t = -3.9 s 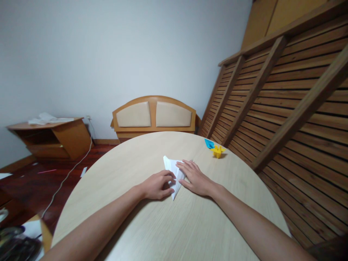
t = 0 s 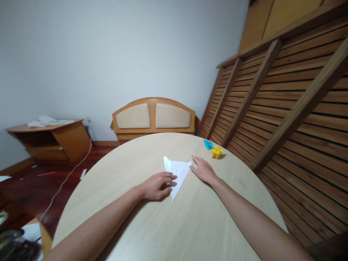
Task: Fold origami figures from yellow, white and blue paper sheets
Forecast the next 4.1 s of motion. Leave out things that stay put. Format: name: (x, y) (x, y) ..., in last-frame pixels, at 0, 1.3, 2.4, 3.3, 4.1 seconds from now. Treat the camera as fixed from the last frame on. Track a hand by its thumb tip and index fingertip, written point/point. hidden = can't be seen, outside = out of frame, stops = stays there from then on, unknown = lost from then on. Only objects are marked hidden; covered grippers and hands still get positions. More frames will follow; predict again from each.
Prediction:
white folded paper: (177, 173) (169, 172) (169, 173) (170, 176) (168, 179)
left hand: (171, 191)/(178, 186) (172, 186)/(176, 182) (173, 186)/(171, 184) (171, 178)/(169, 182) (167, 179)/(167, 182)
right hand: (191, 166)/(192, 156) (182, 184)/(177, 181) (182, 185)/(179, 183) (183, 182)/(179, 183) (180, 180)/(176, 181)

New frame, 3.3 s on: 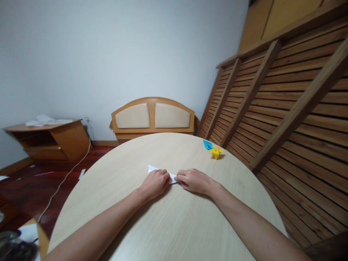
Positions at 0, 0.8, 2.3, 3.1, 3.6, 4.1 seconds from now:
white folded paper: (169, 176) (167, 179) (169, 181) (163, 178) (163, 175) (161, 175)
right hand: (181, 182)/(178, 183) (178, 180)/(174, 181) (180, 181)/(179, 181) (176, 178)/(175, 179) (181, 174)/(180, 172) (185, 171)/(183, 170)

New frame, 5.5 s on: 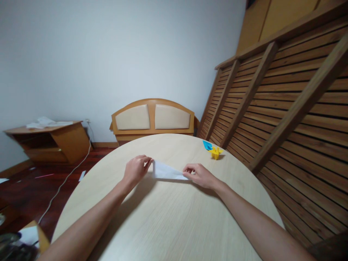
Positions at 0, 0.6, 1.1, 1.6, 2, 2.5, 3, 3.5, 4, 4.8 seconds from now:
white folded paper: (167, 173) (170, 180) (171, 180) (170, 179) (169, 179) (165, 172) (164, 170) (165, 170) (170, 171) (173, 173)
left hand: (152, 159)/(151, 162) (172, 180)/(175, 178) (171, 181)/(174, 180) (170, 182)/(170, 187) (169, 186)/(173, 189) (172, 187)/(172, 179) (176, 186)/(177, 175) (178, 189)/(180, 177) (176, 190)/(177, 185) (176, 190)/(175, 186)
right hand: (184, 174)/(183, 176) (179, 181)/(178, 184) (180, 182)/(178, 182) (182, 183)/(178, 186) (185, 185)/(179, 186) (185, 180)/(179, 182) (182, 182)/(177, 182) (192, 184)/(191, 187) (187, 179)/(183, 181) (181, 188)/(175, 186)

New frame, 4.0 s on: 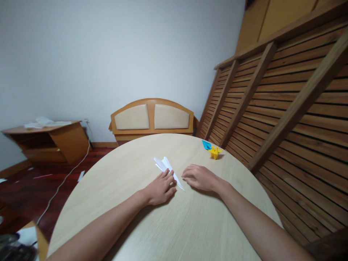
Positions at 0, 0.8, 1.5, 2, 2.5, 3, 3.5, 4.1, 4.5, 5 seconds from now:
white folded paper: (170, 170) (172, 173) (175, 174) (176, 174) (175, 178) (176, 179) (177, 177) (178, 174) stops
left hand: (175, 190)/(176, 185) (176, 189)/(174, 185) (176, 200)/(173, 188) (164, 191)/(174, 183) (162, 189)/(173, 185) (165, 185)/(168, 186) (168, 184)/(168, 184) (166, 175)/(169, 177) (166, 177)/(170, 175) (166, 181)/(173, 177)
right hand: (186, 179)/(182, 180) (180, 188)/(174, 186) (181, 187)/(175, 186) (180, 182)/(176, 181) (179, 183)/(175, 180) (180, 184)/(176, 180) (182, 178)/(180, 179) (181, 173)/(181, 174) (183, 172)/(181, 173) (185, 175)/(183, 177)

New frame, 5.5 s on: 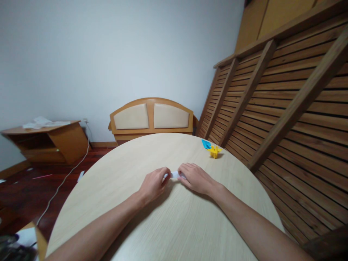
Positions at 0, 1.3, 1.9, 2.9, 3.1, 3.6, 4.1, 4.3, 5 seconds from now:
left hand: (168, 176)/(170, 177) (165, 173)/(164, 175) (171, 179)/(172, 176) (161, 174)/(163, 176) (159, 174)/(162, 176) (168, 181)/(170, 183) (163, 175)/(165, 178) (166, 175)/(167, 172) (165, 175)/(165, 178)
right hand: (179, 178)/(180, 175) (182, 171)/(183, 173) (177, 177)/(178, 178) (187, 169)/(187, 170) (189, 167)/(188, 168) (174, 180)/(174, 179) (182, 173)/(182, 174) (183, 172)/(182, 174) (184, 169)/(184, 171)

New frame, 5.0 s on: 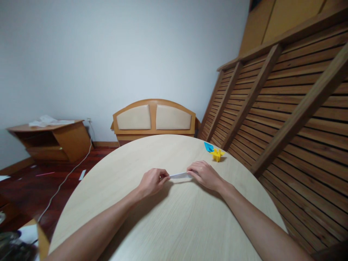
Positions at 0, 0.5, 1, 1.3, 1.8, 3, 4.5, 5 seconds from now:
white folded paper: (181, 175) (182, 174) (175, 180) (182, 178) (182, 174) (180, 177) (179, 171) (180, 168)
left hand: (168, 177)/(168, 180) (166, 177)/(166, 181) (170, 182)/(171, 185) (168, 180)/(169, 183) (166, 174)/(165, 179) (170, 180)/(168, 183) (159, 173)/(161, 176) (157, 171)/(159, 173)
right hand: (188, 172)/(187, 174) (188, 169)/(186, 168) (177, 180)/(178, 182) (184, 174)/(186, 176) (194, 165)/(194, 168) (176, 179)/(177, 180) (190, 169)/(190, 170) (193, 167)/(192, 168)

